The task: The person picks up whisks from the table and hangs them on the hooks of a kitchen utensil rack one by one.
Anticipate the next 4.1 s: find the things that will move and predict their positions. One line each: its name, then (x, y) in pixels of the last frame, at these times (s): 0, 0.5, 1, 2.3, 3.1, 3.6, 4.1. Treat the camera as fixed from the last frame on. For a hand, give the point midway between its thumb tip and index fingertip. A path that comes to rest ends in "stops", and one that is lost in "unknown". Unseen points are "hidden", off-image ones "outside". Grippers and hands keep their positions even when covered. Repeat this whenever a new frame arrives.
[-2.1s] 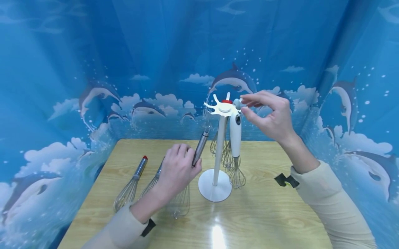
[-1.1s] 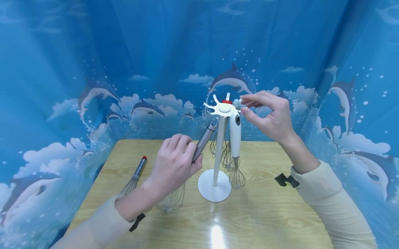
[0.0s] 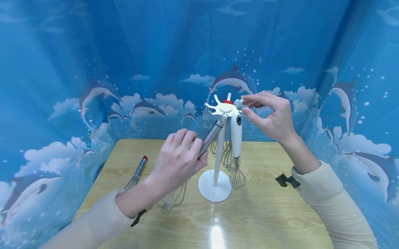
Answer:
all-steel whisk: (203, 149) (205, 149) (209, 149) (214, 150) (217, 150) stops
left hand: (199, 149) (201, 150) (205, 152) (215, 149) (218, 149) (218, 151) (215, 152)

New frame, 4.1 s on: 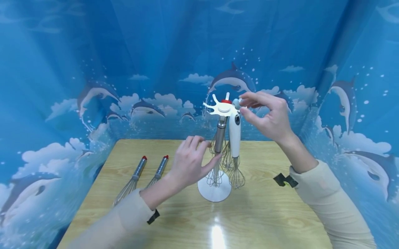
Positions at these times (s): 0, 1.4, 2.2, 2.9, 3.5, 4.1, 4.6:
left hand: (214, 152) (177, 148) (169, 149) (165, 156) (163, 161) (163, 165) (162, 167)

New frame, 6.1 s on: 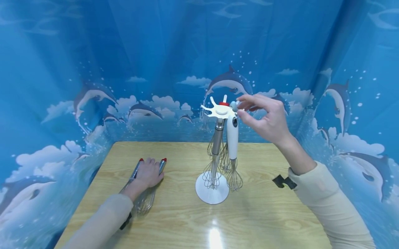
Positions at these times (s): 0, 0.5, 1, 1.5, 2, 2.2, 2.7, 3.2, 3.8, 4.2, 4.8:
smaller red-tipped whisk: (153, 184) (154, 182) (156, 181) (160, 179) (163, 178) (165, 178) (170, 175) (174, 173) (180, 167) (181, 164) (182, 160)
left hand: (159, 171) (160, 172) (162, 170) (165, 169) (169, 170) (171, 169) (175, 168) (179, 168) (181, 162) (183, 159) (185, 153)

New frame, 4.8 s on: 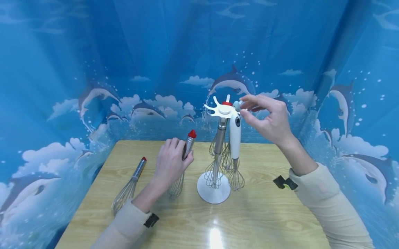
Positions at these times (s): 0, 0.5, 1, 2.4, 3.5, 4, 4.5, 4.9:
smaller red-tipped whisk: (185, 158) (187, 154) (187, 150) (192, 141) (199, 145) (202, 144) (205, 144) (206, 145)
left hand: (188, 152) (190, 147) (191, 142) (197, 134) (203, 136) (207, 137) stops

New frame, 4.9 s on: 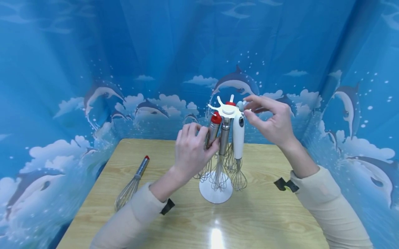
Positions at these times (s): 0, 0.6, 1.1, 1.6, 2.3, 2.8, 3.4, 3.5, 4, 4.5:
left hand: (213, 136) (212, 137) (209, 139) (202, 140) (185, 142) (168, 145) (149, 146) (146, 146) (139, 151) (143, 156)

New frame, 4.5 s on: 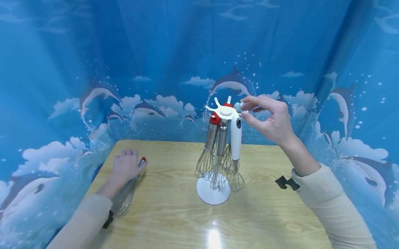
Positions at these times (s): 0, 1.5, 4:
larger red-tipped whisk: (133, 183) (132, 184) (141, 179)
left hand: (140, 157) (138, 170) (151, 166)

